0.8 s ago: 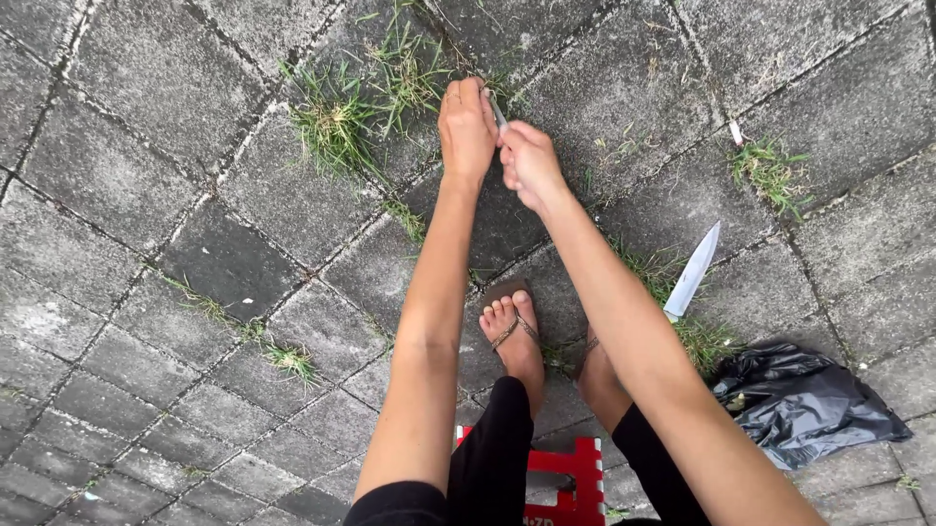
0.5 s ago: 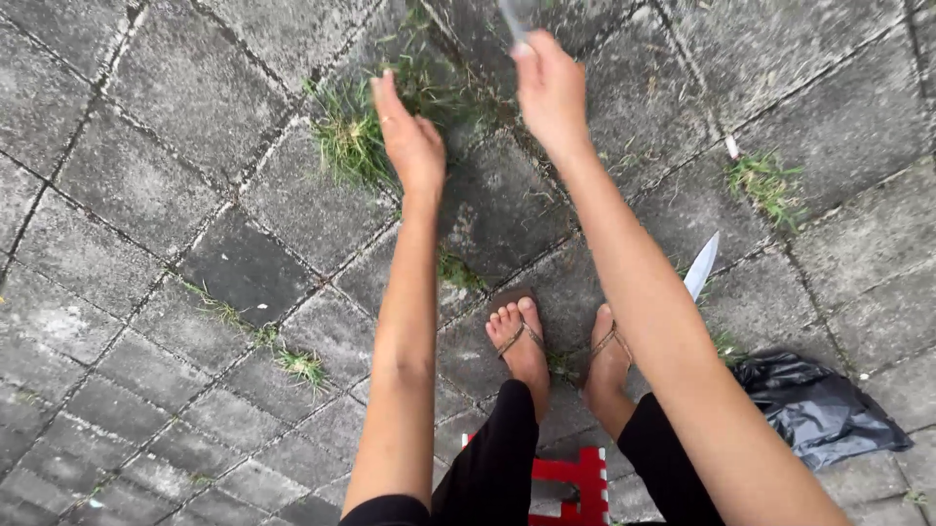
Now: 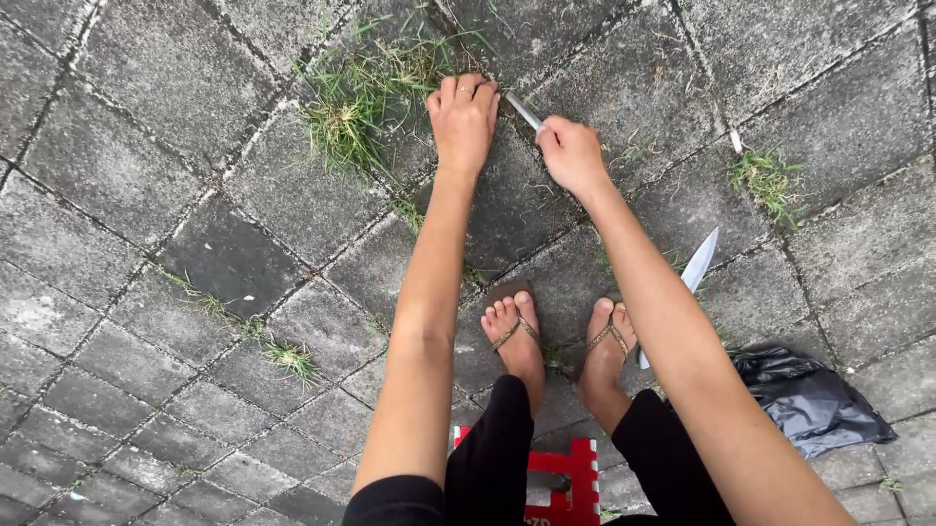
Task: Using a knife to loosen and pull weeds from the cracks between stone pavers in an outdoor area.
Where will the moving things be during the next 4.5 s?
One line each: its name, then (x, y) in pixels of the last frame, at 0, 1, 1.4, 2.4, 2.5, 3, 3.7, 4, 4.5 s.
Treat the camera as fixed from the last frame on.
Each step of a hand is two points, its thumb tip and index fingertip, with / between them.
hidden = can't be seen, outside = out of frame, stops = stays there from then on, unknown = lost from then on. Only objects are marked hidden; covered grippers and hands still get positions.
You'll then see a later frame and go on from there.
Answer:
small narrow-bladed knife with red handle: (537, 124) (478, 69) (554, 134) (578, 111) (643, 100) (717, 161) (718, 187) (771, 215) (728, 225)
left hand: (499, 94)/(492, 83) (444, 43)/(447, 40) (528, 144)/(515, 98) (469, 111)/(481, 45) (504, 108)/(498, 69) (583, 172)/(597, 126) (483, 154)/(462, 107) (648, 185)/(681, 175) (712, 164)/(731, 150)
right hand: (541, 132)/(534, 148) (484, 81)/(475, 93) (555, 140)/(549, 153) (583, 127)/(570, 126) (651, 109)/(640, 105) (720, 171)/(714, 155) (714, 209)/(714, 195) (776, 227)/(765, 225) (724, 231)/(721, 235)

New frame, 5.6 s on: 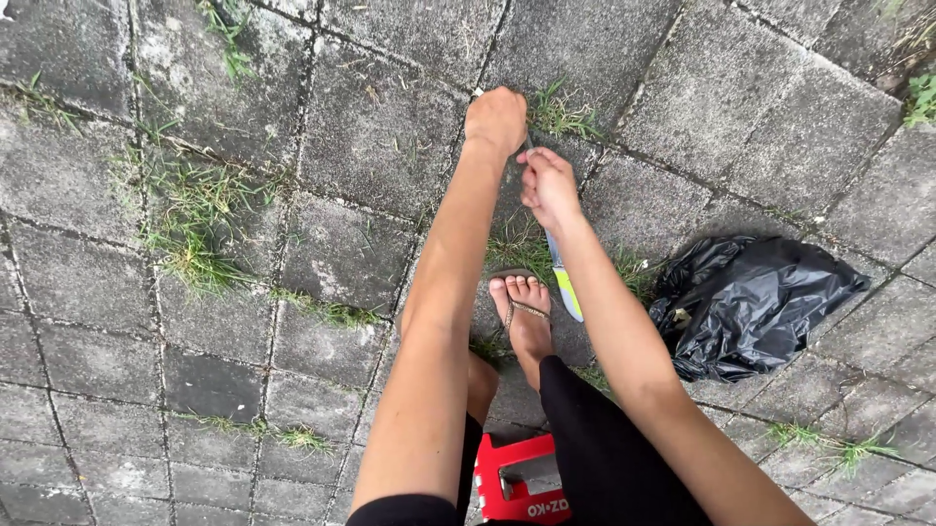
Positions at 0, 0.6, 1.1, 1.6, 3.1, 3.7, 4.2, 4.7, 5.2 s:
small narrow-bladed knife with red handle: (531, 155) (557, 167) (546, 152) (535, 156) (533, 155) (618, 163) (593, 147) (590, 148) (575, 155)
small green weed clump: (547, 113) (544, 112) (555, 114) (558, 117) (554, 122) (560, 127) stops
left hand: (519, 125)/(499, 118) (523, 138)/(516, 71) (524, 117)/(526, 100) (541, 128)/(515, 120) (433, 92)/(452, 40) (566, 153)/(588, 105) (542, 138)/(559, 122) (526, 142)/(552, 121) (532, 140)/(549, 123)
right hand: (528, 156)/(519, 159) (561, 175)/(547, 184) (545, 158)/(535, 165) (535, 153)/(524, 161) (537, 162)/(525, 170) (621, 171)/(611, 166) (593, 149)/(594, 145) (598, 151)/(589, 158) (575, 156)/(572, 167)

